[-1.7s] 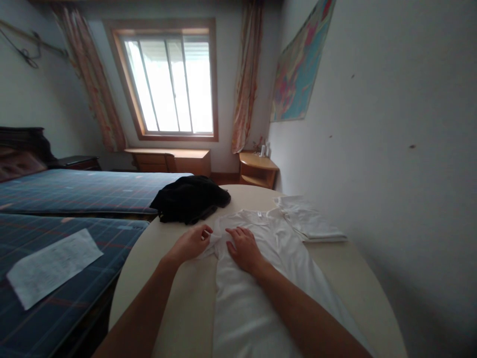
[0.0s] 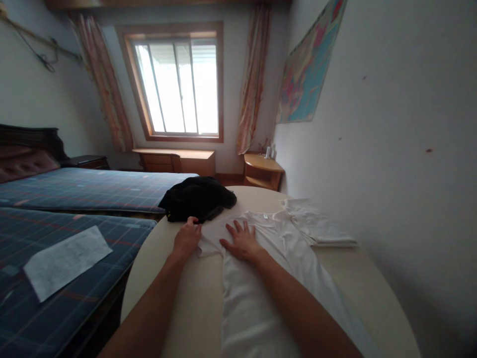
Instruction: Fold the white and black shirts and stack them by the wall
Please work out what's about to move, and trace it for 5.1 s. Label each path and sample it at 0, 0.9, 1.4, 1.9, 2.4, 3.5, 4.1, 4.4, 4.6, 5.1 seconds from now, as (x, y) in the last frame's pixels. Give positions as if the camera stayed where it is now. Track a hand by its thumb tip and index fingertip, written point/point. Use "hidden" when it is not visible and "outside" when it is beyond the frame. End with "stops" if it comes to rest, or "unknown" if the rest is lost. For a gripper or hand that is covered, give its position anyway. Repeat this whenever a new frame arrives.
left hand: (198, 225)/(197, 221) (195, 230)/(193, 225) (204, 225)/(202, 219) (201, 226)/(204, 223) (201, 233)/(201, 219) (229, 255)/(238, 229) (225, 253)/(229, 251) (224, 241)/(227, 239) (224, 243)/(228, 235) (221, 239)/(227, 233)
right hand: (221, 240)/(227, 225) (205, 265)/(200, 260) (218, 243)/(214, 237) (224, 244)/(232, 227) (220, 245)/(231, 227) (246, 228)/(245, 219) (252, 229)/(251, 219) (251, 231)/(250, 220) (243, 230)/(240, 227) (235, 258)/(230, 250)

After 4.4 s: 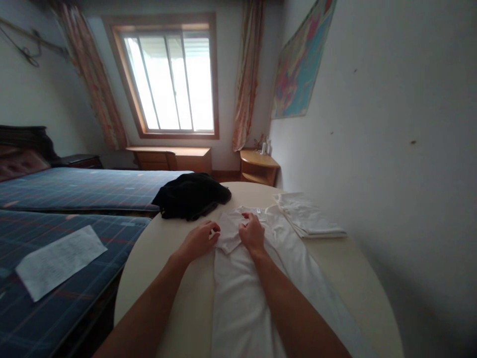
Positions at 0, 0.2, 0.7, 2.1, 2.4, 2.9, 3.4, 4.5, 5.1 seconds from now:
left hand: (218, 236)/(220, 233) (218, 238)/(222, 230) (215, 234)/(221, 228) (217, 217)/(227, 212) (220, 217)/(232, 219) (226, 215)/(228, 218) (222, 209)/(222, 212) (222, 241)/(215, 237) (222, 240)/(225, 234)
right hand: (244, 225)/(243, 215) (236, 224)/(233, 222) (228, 251)/(223, 244) (233, 228)/(233, 227) (231, 231)/(229, 229) (229, 232)/(228, 230) (240, 224)/(241, 217) (235, 227)/(239, 219) (235, 219)/(232, 218)

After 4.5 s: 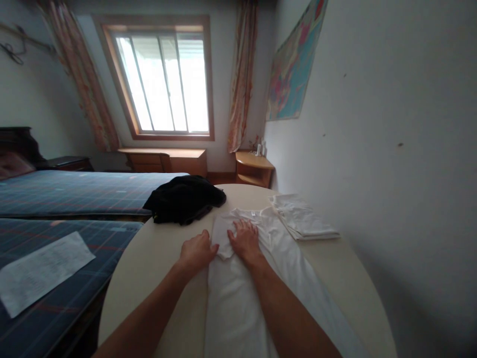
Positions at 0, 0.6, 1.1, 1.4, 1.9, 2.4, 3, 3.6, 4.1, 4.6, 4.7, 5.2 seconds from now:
white T-shirt: (257, 279) (257, 280) (259, 279) (260, 279) (265, 279) (266, 279) (265, 278) (257, 278) (250, 274) (246, 269) stops
left hand: (216, 245)/(209, 241) (216, 245)/(219, 238) (226, 246)/(225, 241) (229, 251)/(230, 247) (240, 253)/(239, 251) (244, 265)/(246, 245) (239, 265)/(243, 247) (229, 244)/(230, 240) (218, 236)/(225, 231) (211, 233)/(218, 233) (211, 233)/(217, 233) (216, 228)/(213, 236)
right hand: (229, 230)/(233, 221) (229, 223)/(226, 222) (225, 223)/(227, 222) (225, 230)/(231, 223) (238, 226)/(234, 214) (244, 226)/(240, 214) (246, 231)/(241, 222) (242, 242)/(245, 227) (238, 219)/(231, 216) (235, 214)/(231, 207) (234, 213)/(233, 206) (233, 207)/(230, 202)

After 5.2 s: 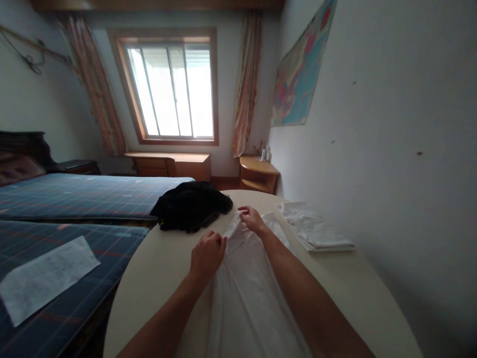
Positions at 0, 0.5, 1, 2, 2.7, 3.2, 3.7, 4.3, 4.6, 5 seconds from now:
left hand: (225, 238)/(221, 246) (222, 240)/(219, 235) (210, 242)/(208, 241) (214, 245)/(211, 240) (214, 244)/(210, 241) (212, 248)/(216, 240) (213, 244)/(216, 238) (218, 243)/(217, 242) (221, 243)/(220, 243) (232, 245)/(229, 243)
right hand: (240, 215)/(238, 210) (234, 210)/(231, 203) (229, 228)/(232, 229) (229, 237)/(234, 234) (221, 247)/(220, 246) (222, 233)/(224, 223) (224, 227)/(226, 219) (213, 227)/(222, 217) (219, 231)/(223, 218) (232, 222)/(225, 219)

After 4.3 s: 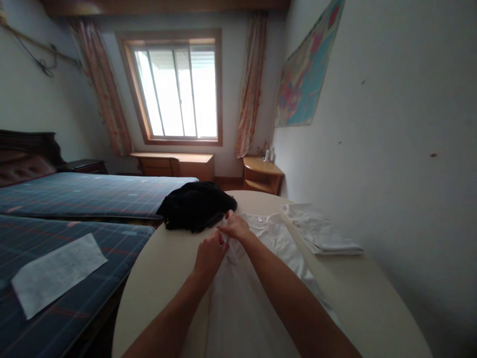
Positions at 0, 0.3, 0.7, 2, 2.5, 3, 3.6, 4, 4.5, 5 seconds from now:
white T-shirt: (259, 283) (259, 283) (261, 284) (276, 292) (274, 286) (273, 281) (275, 289) (275, 291) (267, 274) (266, 271)
left hand: (223, 244)/(222, 243) (227, 244)/(225, 244) (237, 246)/(234, 244) (266, 283)/(270, 262) (265, 291)/(270, 266) (266, 295)/(269, 264) (264, 295)/(267, 261) (260, 287)/(263, 257) (247, 267)/(248, 252) (241, 267)/(238, 265)
right hand: (218, 228)/(227, 218) (224, 231)/(227, 219) (237, 223)/(230, 219) (256, 245)/(251, 237) (245, 220)/(247, 216) (250, 215)/(249, 212) (265, 228)/(263, 225) (259, 253)/(254, 243) (256, 227)/(255, 220) (255, 241)/(255, 231)

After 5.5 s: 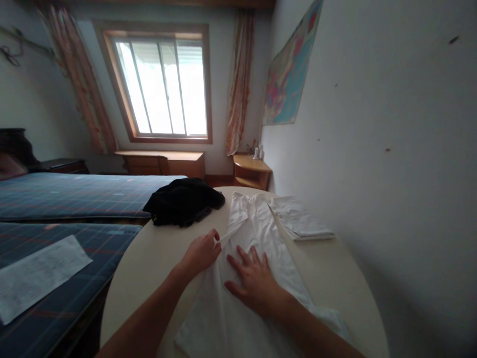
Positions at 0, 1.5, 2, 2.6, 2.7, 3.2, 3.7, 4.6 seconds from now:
white T-shirt: (252, 260) (257, 261) (256, 257) (255, 258) (255, 259) (256, 259) (256, 258) (254, 244)
left hand: (218, 245)/(218, 242) (247, 276)/(245, 268) (240, 275)/(242, 272) (241, 271)/(242, 268) (241, 271)/(242, 269) (243, 277)/(246, 273) (245, 282)/(249, 272) (232, 254)/(233, 242)
right hand: (226, 285)/(227, 257) (253, 238)/(253, 240) (242, 222)/(244, 227) (246, 223)/(249, 219) (247, 225)/(248, 218) (249, 224)/(245, 219) (246, 227)/(245, 219) (241, 220)/(246, 213)

